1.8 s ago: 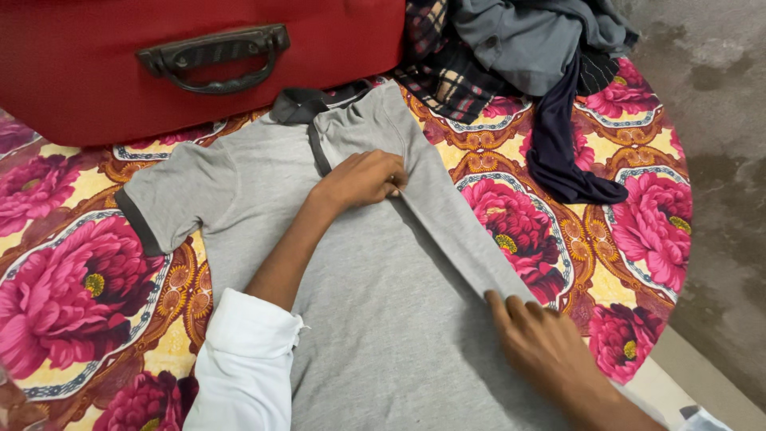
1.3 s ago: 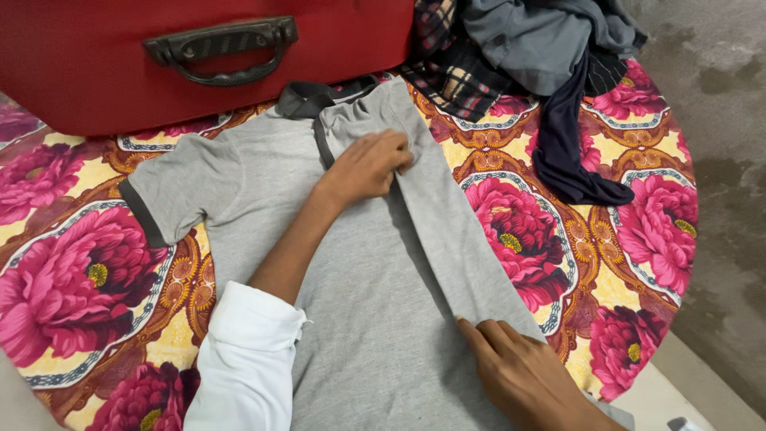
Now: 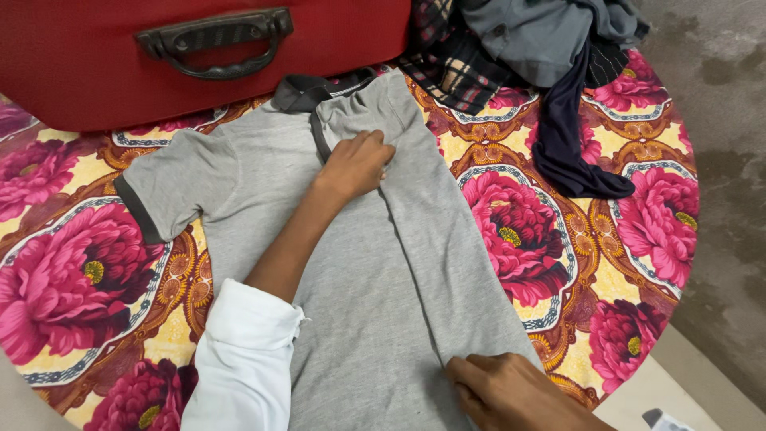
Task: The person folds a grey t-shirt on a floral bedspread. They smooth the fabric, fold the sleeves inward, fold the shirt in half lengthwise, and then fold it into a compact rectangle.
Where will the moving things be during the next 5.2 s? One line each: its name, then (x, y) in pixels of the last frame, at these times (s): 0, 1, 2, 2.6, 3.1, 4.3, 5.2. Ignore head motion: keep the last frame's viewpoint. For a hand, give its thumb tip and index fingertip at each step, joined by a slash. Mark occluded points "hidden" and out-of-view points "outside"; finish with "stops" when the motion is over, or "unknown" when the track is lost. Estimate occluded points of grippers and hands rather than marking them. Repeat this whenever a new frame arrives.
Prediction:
grey polo t-shirt: (365, 287) (364, 273) (366, 301) (365, 297) (367, 305) (359, 279) (344, 259)
left hand: (384, 170)/(386, 159) (420, 187)/(436, 171) (450, 245)/(449, 200) (459, 351)/(463, 300) outside (429, 176)/(428, 151) (399, 148)/(397, 129)
right hand: (465, 394)/(463, 381) (486, 249)/(482, 236) (483, 268)/(485, 233) (512, 345)/(502, 320) (516, 383)/(499, 359) (466, 215)/(460, 198) (419, 112)/(410, 97)

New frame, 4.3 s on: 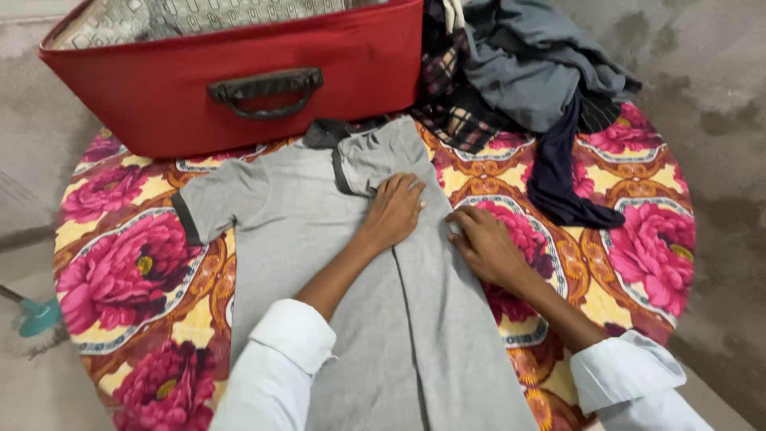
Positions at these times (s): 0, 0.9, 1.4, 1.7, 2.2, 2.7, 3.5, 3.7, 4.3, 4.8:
grey polo t-shirt: (357, 290) (348, 276) stops
left hand: (423, 204)/(423, 183) (399, 179)/(398, 164) (329, 170)/(328, 152) (331, 175)/(316, 144) (329, 165)/(309, 162) (335, 160)/(305, 138) (338, 176)/(306, 126) (343, 177)/(307, 122) (323, 173)/(311, 137) (332, 167)/(299, 144)
right hand: (452, 237)/(448, 222) (422, 153)/(415, 141) (417, 153)/(414, 142) (395, 158)/(393, 131) (352, 172)/(358, 139) (355, 177)/(358, 153) (354, 183)/(360, 154) (354, 183)/(360, 151) (369, 182)/(351, 160) (335, 196)/(329, 154)

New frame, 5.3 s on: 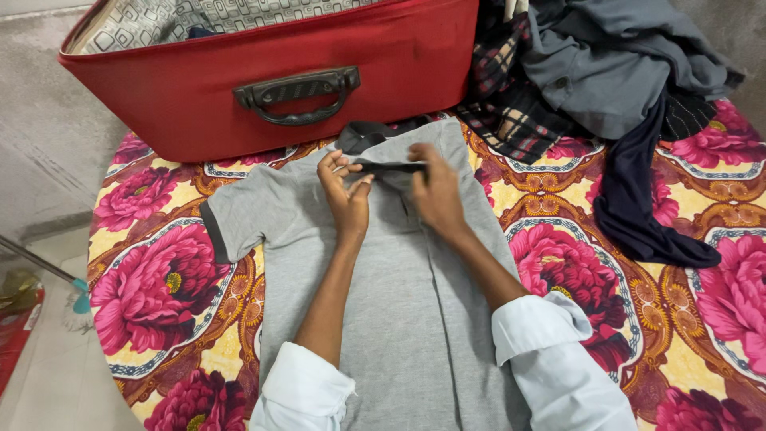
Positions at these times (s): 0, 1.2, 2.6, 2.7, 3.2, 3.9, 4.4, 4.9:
left hand: (370, 181)/(342, 152) (423, 141)/(422, 119) (408, 146)/(404, 137) (401, 140)/(398, 130) (417, 155)/(408, 135) (410, 149)/(413, 131) (414, 151)/(415, 130) (413, 154)/(410, 127)
right hand: (417, 173)/(413, 148) (450, 171)/(462, 159) (436, 217)/(421, 209) (434, 214)/(421, 208) (430, 216)/(412, 209) (445, 184)/(455, 175) (461, 181)/(460, 140) (448, 188)/(453, 127)

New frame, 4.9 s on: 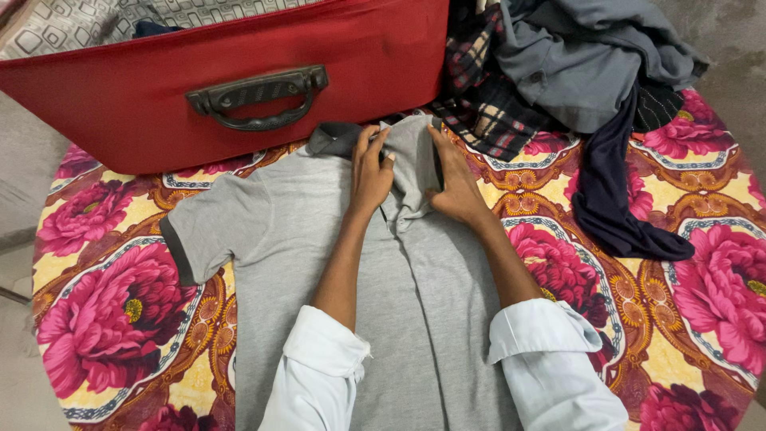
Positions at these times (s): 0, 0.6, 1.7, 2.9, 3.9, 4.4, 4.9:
left hand: (392, 157)/(387, 129) (393, 155)/(379, 125) (384, 158)/(383, 142) (413, 179)/(412, 148) (406, 180)/(409, 152) (383, 177)/(377, 147) (266, 199)/(251, 184)
right hand: (429, 192)/(432, 128) (442, 171)/(454, 148) (415, 231)/(403, 226) (425, 192)/(422, 164) (405, 187)/(409, 156) (390, 195)/(404, 169) (390, 198)/(401, 172)

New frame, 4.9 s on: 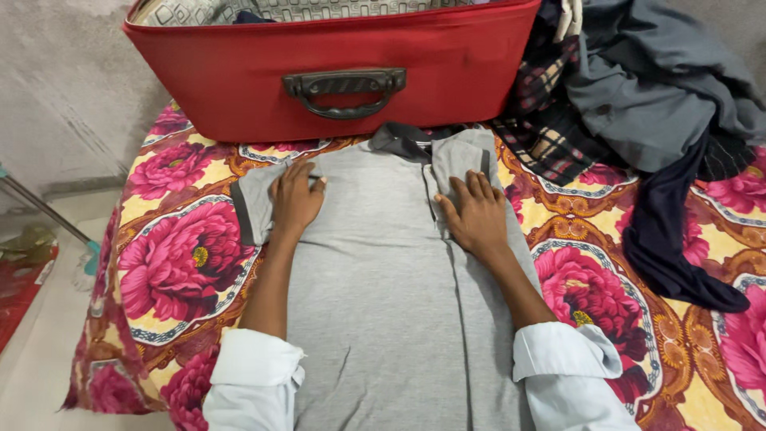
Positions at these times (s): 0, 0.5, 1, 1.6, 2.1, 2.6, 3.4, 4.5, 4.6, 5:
grey polo t-shirt: (397, 290) (393, 286) (394, 271) (395, 261) (400, 278) (393, 275) (400, 275) (406, 281) stops
left hand: (323, 180)/(312, 164) (327, 184)/(307, 155) (323, 187)/(299, 152) (317, 181)/(303, 169) (271, 183)/(245, 169) (264, 177)/(245, 165) (329, 173)/(337, 157) (346, 195)/(343, 166) (350, 199)/(346, 169) (353, 204)/(349, 174)
right hand: (441, 199)/(455, 176) (385, 199)/(376, 173) (331, 161)/(321, 152) (327, 161)/(327, 145) (341, 217)/(338, 188) (343, 217)/(342, 193) (362, 188)/(371, 155) (428, 172)/(428, 151) (439, 167)/(438, 145) (457, 161)/(465, 141)

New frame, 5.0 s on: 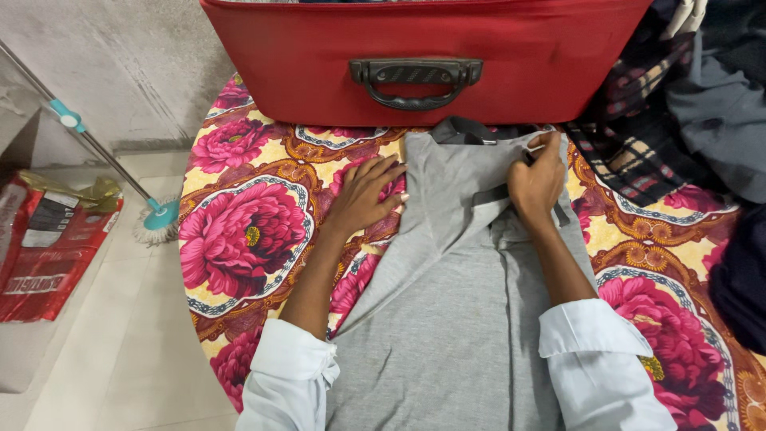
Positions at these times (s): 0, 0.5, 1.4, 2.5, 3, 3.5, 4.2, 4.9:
grey polo t-shirt: (452, 287) (450, 287) (453, 287) (464, 313) (476, 320) (489, 322) (496, 330) (505, 365)
left hand: (404, 200)/(404, 168) (407, 203)/(404, 170) (409, 203)/(401, 172) (403, 294)/(394, 290) (404, 299)/(400, 294) (439, 333)/(451, 300) (447, 430)/(457, 388) outside
right hand: (525, 165)/(537, 143) (452, 181)/(444, 156) (441, 184)/(457, 160) (439, 263)/(420, 234) (471, 266)/(458, 247) (474, 272)/(457, 254) (480, 257)/(474, 241) (500, 269)/(490, 253)

